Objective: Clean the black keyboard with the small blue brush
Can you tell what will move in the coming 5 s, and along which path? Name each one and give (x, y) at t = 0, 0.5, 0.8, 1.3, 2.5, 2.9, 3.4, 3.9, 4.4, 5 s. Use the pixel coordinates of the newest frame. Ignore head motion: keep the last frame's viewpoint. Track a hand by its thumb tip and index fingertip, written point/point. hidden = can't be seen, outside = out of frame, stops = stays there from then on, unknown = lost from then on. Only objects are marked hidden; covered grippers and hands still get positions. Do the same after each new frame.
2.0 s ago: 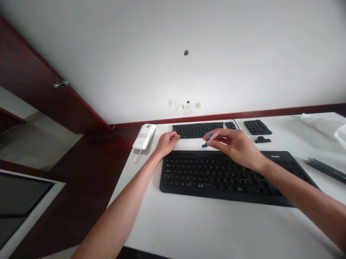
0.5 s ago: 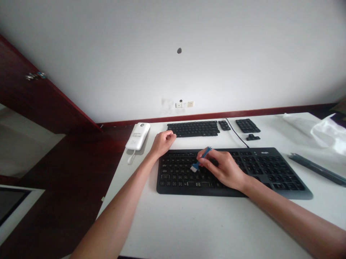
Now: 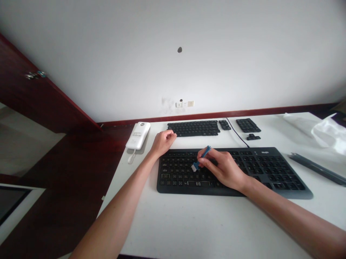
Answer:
small blue brush: (201, 159) (200, 161) (199, 162) (199, 164) (198, 172) (196, 178) (197, 191) (202, 177) (199, 187) (198, 177)
right hand: (200, 159)/(199, 159) (197, 163)/(198, 163) (198, 164)/(196, 164) (198, 164)/(194, 165) (198, 172)/(196, 177) (196, 181)/(190, 186) (194, 196)/(190, 203) (199, 182)/(198, 190) (196, 191)/(199, 200) (197, 180)/(192, 185)

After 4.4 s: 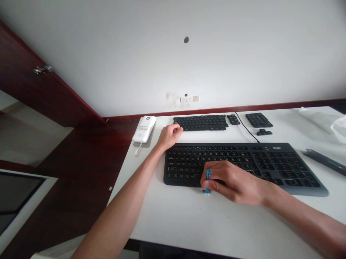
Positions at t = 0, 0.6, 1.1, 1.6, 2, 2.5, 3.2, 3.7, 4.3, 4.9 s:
small blue brush: (208, 180) (206, 170) (212, 148) (212, 149) (212, 151) (207, 147) (211, 138) (210, 136) (211, 134) (209, 136)
right hand: (205, 183)/(207, 193) (205, 173)/(200, 178) (211, 148)/(204, 152) (211, 148)/(205, 153) (211, 145)/(206, 153) (205, 148)/(202, 149) (212, 134)/(206, 142) (211, 132)/(203, 140) (210, 131)/(204, 141) (207, 134)/(203, 143)

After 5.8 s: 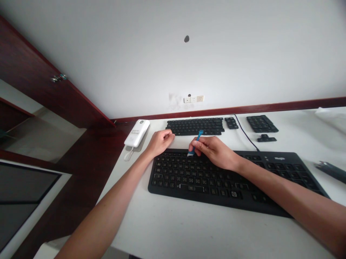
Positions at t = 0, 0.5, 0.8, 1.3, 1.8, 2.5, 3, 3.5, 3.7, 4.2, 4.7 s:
small blue brush: (196, 142) (197, 143) (196, 144) (197, 142) (196, 143) (195, 146) (196, 144) (196, 144) (196, 146) (195, 148) (193, 149)

